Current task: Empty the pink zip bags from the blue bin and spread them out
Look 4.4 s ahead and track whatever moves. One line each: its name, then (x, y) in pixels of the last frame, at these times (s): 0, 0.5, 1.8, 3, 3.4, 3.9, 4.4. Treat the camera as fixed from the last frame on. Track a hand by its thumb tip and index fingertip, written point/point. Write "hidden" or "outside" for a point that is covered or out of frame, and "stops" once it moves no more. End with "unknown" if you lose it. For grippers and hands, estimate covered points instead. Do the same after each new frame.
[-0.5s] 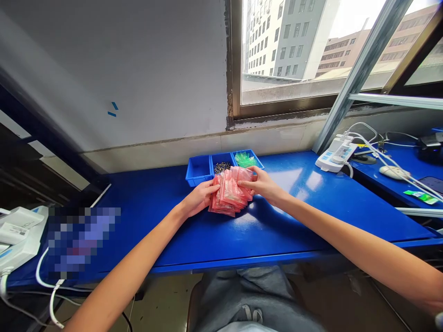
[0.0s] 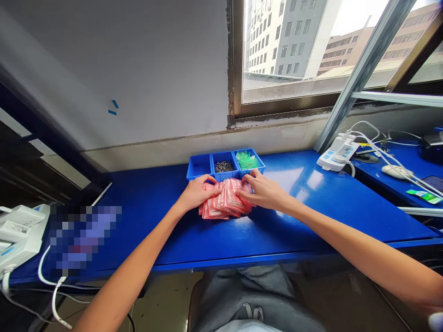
left hand: (222, 189)/(217, 183) (212, 191)/(218, 179) (229, 191)/(233, 187) (229, 184)/(230, 179) (223, 189)/(231, 182) (222, 190)/(226, 185) (214, 197)/(214, 183)
right hand: (238, 192)/(245, 187) (235, 204)/(230, 195) (231, 207)/(232, 184) (236, 199)/(233, 184) (233, 207)/(230, 190) (231, 205)/(227, 189) (256, 206)/(240, 191)

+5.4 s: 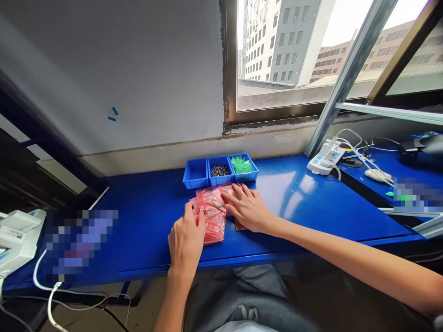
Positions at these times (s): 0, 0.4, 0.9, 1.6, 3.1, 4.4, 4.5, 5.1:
bunch of pink zip bags: (219, 210) (223, 214) (222, 213) (225, 218) stops
left hand: (199, 213)/(192, 205) (219, 230)/(224, 210) (223, 226)/(215, 203) (224, 208)/(226, 200) (224, 220)/(227, 202) (212, 178)/(216, 175) stops
right hand: (229, 207)/(221, 195) (243, 219)/(228, 200) (238, 222)/(233, 196) (239, 217)/(230, 195) (242, 219)/(233, 196) (235, 176)/(230, 176) stops

